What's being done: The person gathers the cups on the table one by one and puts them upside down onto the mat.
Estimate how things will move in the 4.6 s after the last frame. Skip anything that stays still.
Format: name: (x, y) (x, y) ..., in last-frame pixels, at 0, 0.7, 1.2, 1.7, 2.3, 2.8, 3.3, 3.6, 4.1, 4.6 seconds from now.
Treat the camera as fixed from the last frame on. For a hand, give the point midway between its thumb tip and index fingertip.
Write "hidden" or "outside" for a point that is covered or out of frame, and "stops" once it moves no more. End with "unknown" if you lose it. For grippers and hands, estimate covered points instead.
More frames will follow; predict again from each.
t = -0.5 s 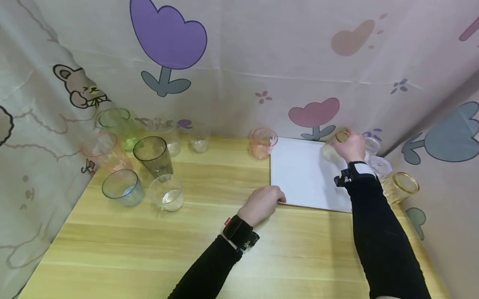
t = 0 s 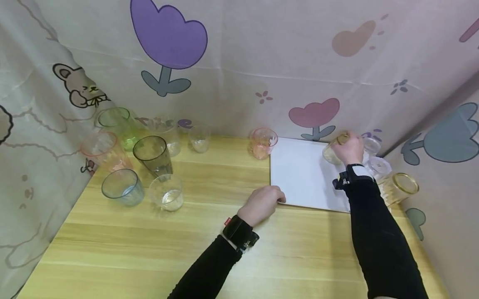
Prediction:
small amber glass: (334, 149) (344, 149) stops
left hand: (282, 204) (285, 200) (276, 181) (262, 149) (267, 142) (266, 142) (260, 143) (257, 145) (256, 147) (255, 152)
right hand: (348, 138) (332, 133) (295, 163) (276, 192) (277, 198) (278, 199) (278, 198) (279, 198) (278, 165) (272, 155)

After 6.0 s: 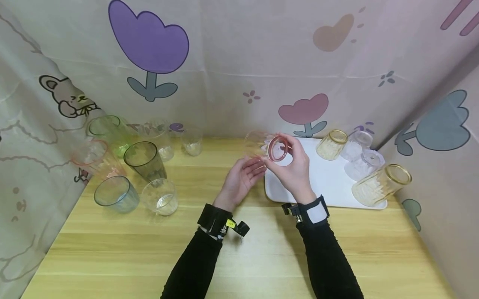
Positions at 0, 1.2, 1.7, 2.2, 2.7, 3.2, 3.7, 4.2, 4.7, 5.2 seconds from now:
small pink glass: (269, 146) (337, 147) (341, 159) (339, 163) stops
left hand: (258, 159) (281, 201) (280, 203) (280, 203) (280, 203) (275, 192) (238, 151) (196, 139) (192, 142) (192, 141)
right hand: (275, 146) (347, 140) (353, 150) (352, 155) (352, 154) (347, 143) (299, 146) (265, 177) (270, 193) (270, 194)

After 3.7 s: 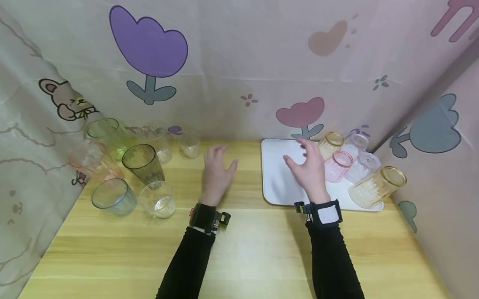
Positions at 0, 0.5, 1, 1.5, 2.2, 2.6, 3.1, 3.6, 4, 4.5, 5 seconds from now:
small clear glass: (190, 145) (190, 145) (190, 145) (190, 143) (198, 145) (211, 143) (230, 145) (255, 150) (259, 151) (268, 147) (289, 144)
left hand: (236, 153) (194, 142) (190, 145) (190, 143) (198, 139) (208, 138) (227, 141) (251, 144) (256, 146) (262, 152) (274, 171)
right hand: (296, 148) (262, 179) (268, 195) (268, 196) (268, 197) (265, 186) (267, 159) (263, 157) (265, 157) (276, 151) (298, 145)

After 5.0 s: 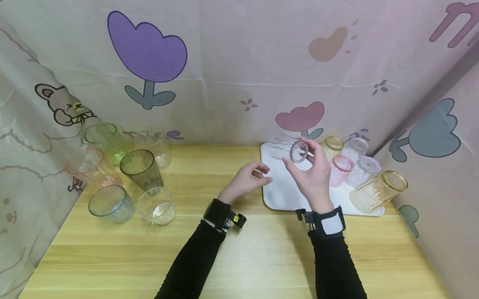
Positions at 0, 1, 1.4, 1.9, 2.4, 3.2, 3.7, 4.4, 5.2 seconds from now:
small clear glass: (290, 149) (329, 177) (330, 191) (336, 194) (339, 195) (347, 198) stops
left hand: (274, 176) (279, 207) (278, 208) (278, 208) (279, 208) (267, 197) (239, 178) (164, 188) (157, 208)
right hand: (299, 149) (330, 174) (339, 187) (346, 190) (347, 186) (307, 170) (281, 188) (271, 205) (272, 206)

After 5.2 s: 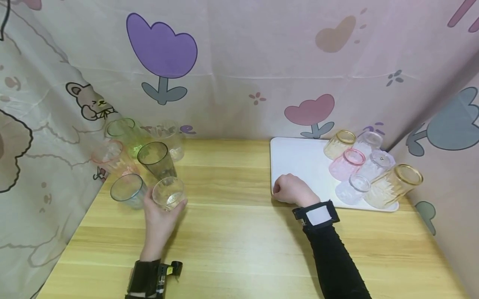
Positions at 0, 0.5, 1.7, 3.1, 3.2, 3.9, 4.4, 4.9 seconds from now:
wide clear glass: (169, 194) (170, 194) (205, 162) (244, 168) (246, 168) (272, 148) (295, 139) (307, 141)
left hand: (170, 196) (174, 196) (203, 160) (242, 168) (243, 168) (275, 179) (285, 202) (283, 202)
right hand: (280, 199) (280, 199) (263, 172) (249, 172) (250, 171) (282, 148) (304, 133) (315, 132)

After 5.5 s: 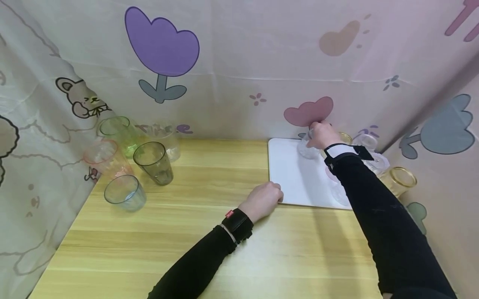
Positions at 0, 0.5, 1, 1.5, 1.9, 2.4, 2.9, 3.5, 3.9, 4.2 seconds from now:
left hand: (283, 203) (283, 203) (282, 203) (282, 200) (268, 185) (223, 175) (159, 181) (114, 190) (124, 194) (125, 194)
right hand: (316, 139) (318, 140) (317, 141) (313, 133) (302, 142) (283, 185) (279, 202) stops

